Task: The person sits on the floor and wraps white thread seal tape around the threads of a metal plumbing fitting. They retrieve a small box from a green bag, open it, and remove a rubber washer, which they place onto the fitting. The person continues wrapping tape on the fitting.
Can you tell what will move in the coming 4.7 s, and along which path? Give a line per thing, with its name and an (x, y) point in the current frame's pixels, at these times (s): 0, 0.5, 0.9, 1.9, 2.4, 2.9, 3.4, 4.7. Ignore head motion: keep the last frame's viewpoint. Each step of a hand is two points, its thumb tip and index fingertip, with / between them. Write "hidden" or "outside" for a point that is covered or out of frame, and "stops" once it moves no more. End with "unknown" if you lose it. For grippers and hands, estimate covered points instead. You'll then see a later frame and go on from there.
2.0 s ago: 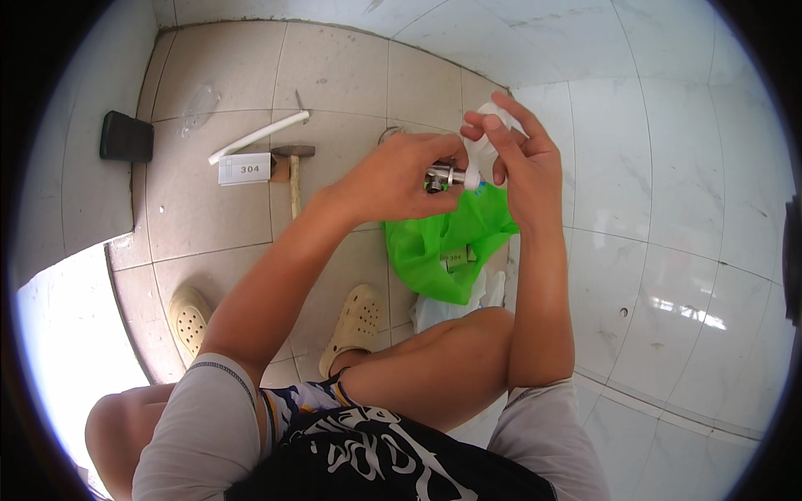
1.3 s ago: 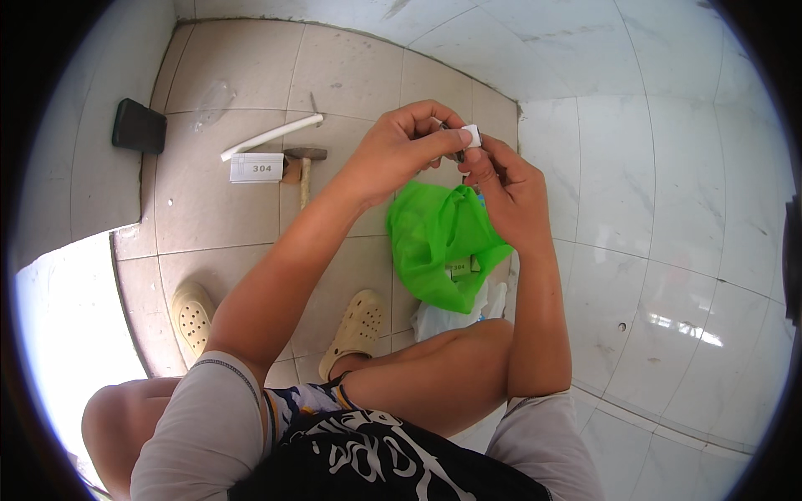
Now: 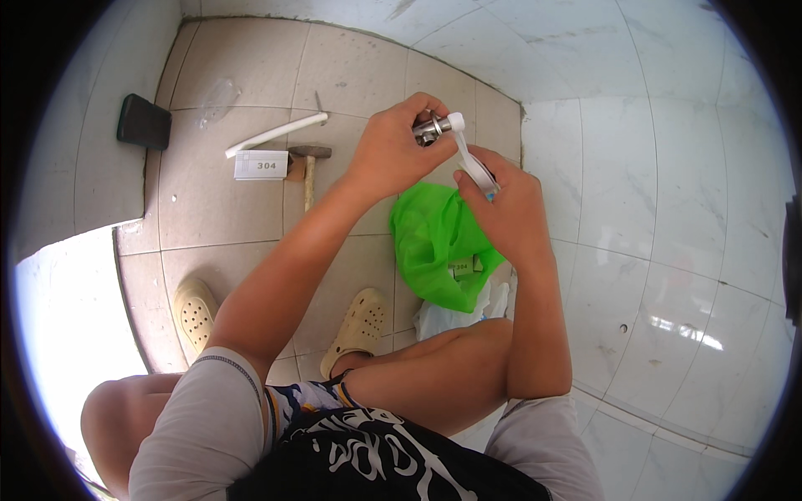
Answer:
chrome metal plumbing fitting: (434, 128) (437, 157) (450, 173) (457, 143) (445, 127) (428, 126) (456, 186) (431, 129)
roll of white thread seal tape: (480, 177) (487, 173) (507, 143) (493, 161) (487, 169) (479, 167) (518, 134) (482, 181)
left hand: (449, 138)/(442, 117) (443, 169)/(441, 146) (455, 187)/(454, 164) (469, 154)/(470, 139) (456, 132)/(456, 121) (443, 136)/(438, 118) (459, 201)/(464, 179) (450, 134)/(440, 124)
right hand: (460, 176)/(470, 150) (483, 168)/(482, 142) (535, 139)/(523, 111) (484, 146)/(472, 135) (468, 156)/(472, 137) (462, 175)/(466, 141) (519, 135)/(534, 111) (461, 180)/(470, 143)

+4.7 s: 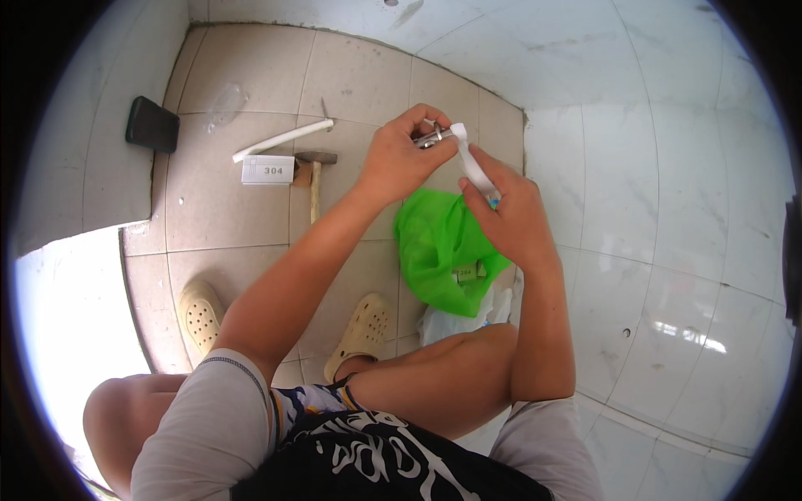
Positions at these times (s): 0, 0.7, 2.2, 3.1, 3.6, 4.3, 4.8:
chrome metal plumbing fitting: (435, 135) (452, 176) (438, 145) (432, 167) (444, 195) (452, 167) (420, 140)
roll of white thread seal tape: (485, 187) (499, 163) hidden (474, 196) (492, 168) (481, 185) (463, 185)
left hand: (454, 141)/(444, 131) (458, 186)/(459, 165) (456, 150)/(456, 141) (444, 173)/(438, 156) (456, 204)/(456, 182) (464, 172)/(463, 166) (443, 140)/(438, 132)
right hand: (464, 185)/(473, 149) (506, 155)/(503, 128) (469, 156)/(461, 148) (456, 199)/(455, 168) (494, 158)/(486, 140) (481, 151)/(462, 149) (448, 186)/(449, 161)

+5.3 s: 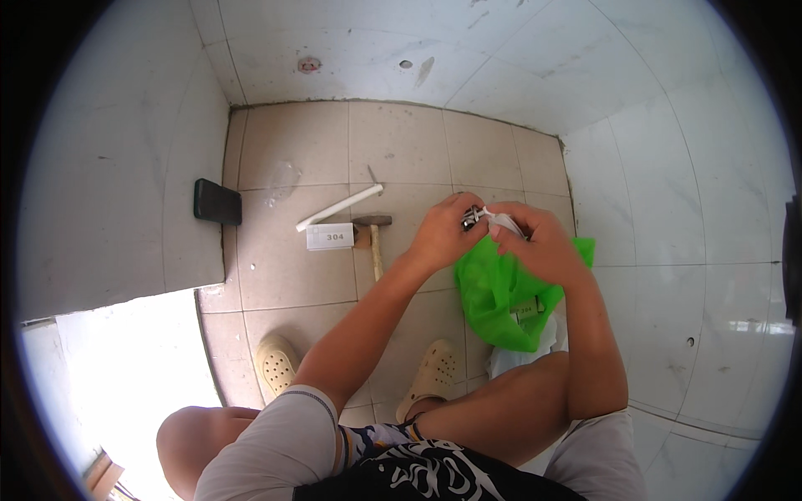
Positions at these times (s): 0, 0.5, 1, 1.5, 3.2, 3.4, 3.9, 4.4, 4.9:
chrome metal plumbing fitting: (472, 217) (485, 232) (491, 240) (478, 263) (437, 220) (438, 220) (442, 216) (446, 220) (465, 252)
roll of white thread seal tape: (508, 227) (518, 215) (522, 208) (498, 242) hidden hidden hidden hidden hidden
left hand: (485, 220)/(481, 204) (494, 241)/(496, 219) (504, 249)/(497, 233) (499, 275)/(489, 266) (441, 199)/(448, 207) (443, 196)/(450, 205) (449, 191)/(455, 199) (455, 194)/(463, 198) (469, 228)/(476, 239)
right hand: (497, 231)/(491, 214) (519, 196)/(510, 188) (526, 186)/(518, 180) (489, 217)/(491, 227) (468, 213)/(462, 216) (465, 210)/(459, 216) (468, 204)/(468, 217) (467, 210)/(471, 219) (478, 235)/(487, 248)

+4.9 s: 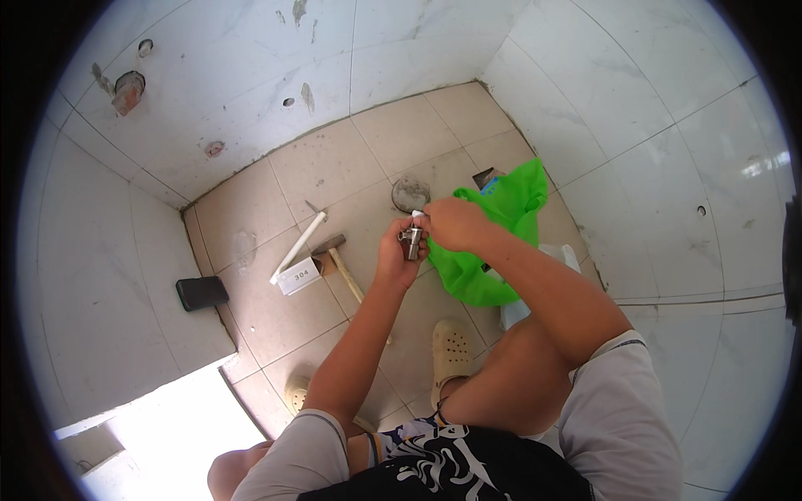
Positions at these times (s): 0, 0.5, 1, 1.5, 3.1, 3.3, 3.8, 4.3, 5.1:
chrome metal plumbing fitting: (412, 239) (410, 234) (404, 217) (406, 211) (429, 227) (418, 223) (399, 203) (385, 200) (400, 210)
roll of white thread seal tape: hidden hidden (437, 217) (434, 212) (437, 183) (436, 189) (429, 197) (421, 205) (420, 204)
left hand: (406, 217)/(417, 223) (404, 215)/(412, 217) (412, 211)/(406, 208) (416, 210)/(400, 200) (443, 233)/(433, 218) (438, 222)/(431, 214) (396, 193)/(399, 188) (398, 191)/(390, 189) (415, 212)/(400, 197)
right hand: (416, 219)/(433, 226) (415, 215)/(428, 219) (430, 231)/(428, 215) (428, 224)/(427, 209) (428, 173)/(423, 166) (417, 180)/(423, 178) (411, 193)/(406, 188) (414, 218)/(408, 185) (408, 204)/(403, 186)

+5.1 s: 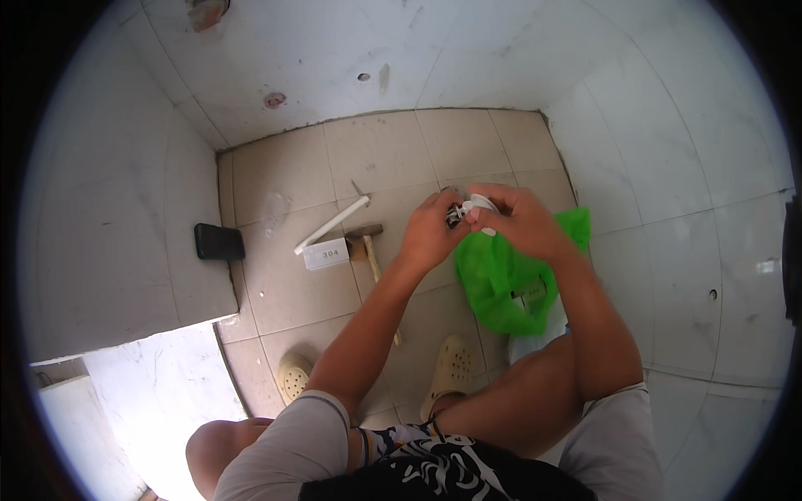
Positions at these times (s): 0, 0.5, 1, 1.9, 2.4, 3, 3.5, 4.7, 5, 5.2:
chrome metal plumbing fitting: (455, 214) (480, 236) (457, 201) (452, 208) (479, 242) (463, 202) (454, 197) (431, 201) (445, 212) (466, 230)
roll of white thread seal tape: (482, 213) (504, 190) (484, 205) (488, 217) (509, 184) (492, 211) hidden (473, 215) (480, 203) (494, 181)
left hand: (469, 220)/(458, 202) (493, 243)/(484, 224) (466, 199)/(467, 196) (464, 211)/(453, 196) (489, 251)/(483, 233) (472, 200)/(474, 193) (460, 193)/(463, 187) (439, 186)/(438, 187) (455, 206)/(449, 202) (474, 227)/(470, 222)
right hand: (474, 209)/(468, 191) (493, 176)/(489, 170) (476, 194)/(471, 185) (477, 225)/(473, 201) (502, 175)/(497, 161) (481, 185)/(474, 191) (473, 192)/(472, 187) (463, 225)/(459, 192) (475, 198)/(468, 174) (492, 173)/(489, 153)

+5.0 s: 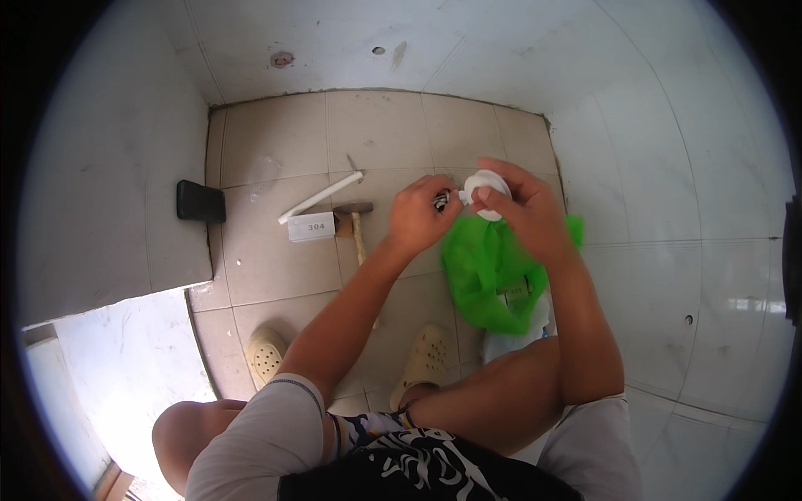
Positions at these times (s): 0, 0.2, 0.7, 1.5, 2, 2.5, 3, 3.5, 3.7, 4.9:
chrome metal plumbing fitting: (445, 199) (464, 221) (477, 210) (447, 183) (443, 186) (468, 225) (449, 183) (434, 173) (440, 187) (443, 188)
roll of white thread seal tape: (487, 195) (504, 176) (498, 205) (491, 207) (487, 208) (512, 175) (493, 205) stops
left hand: (456, 195)/(450, 189) (473, 219)/(469, 213) (474, 194)/(478, 197) (456, 177)/(458, 173) (459, 187)/(449, 174) (477, 236)/(475, 217) (469, 187)/(469, 181) (451, 174)/(442, 167) (453, 195)/(447, 180) (458, 192)/(450, 179)
right hand: (484, 190)/(479, 164) (505, 168)/(502, 147) (487, 179)/(481, 177) (470, 185)/(473, 175) (472, 218)/(472, 185) (509, 166)/(505, 148) (481, 179)/(472, 176) (467, 215)/(467, 178) (471, 204)/(466, 172) (476, 214)/(475, 183)

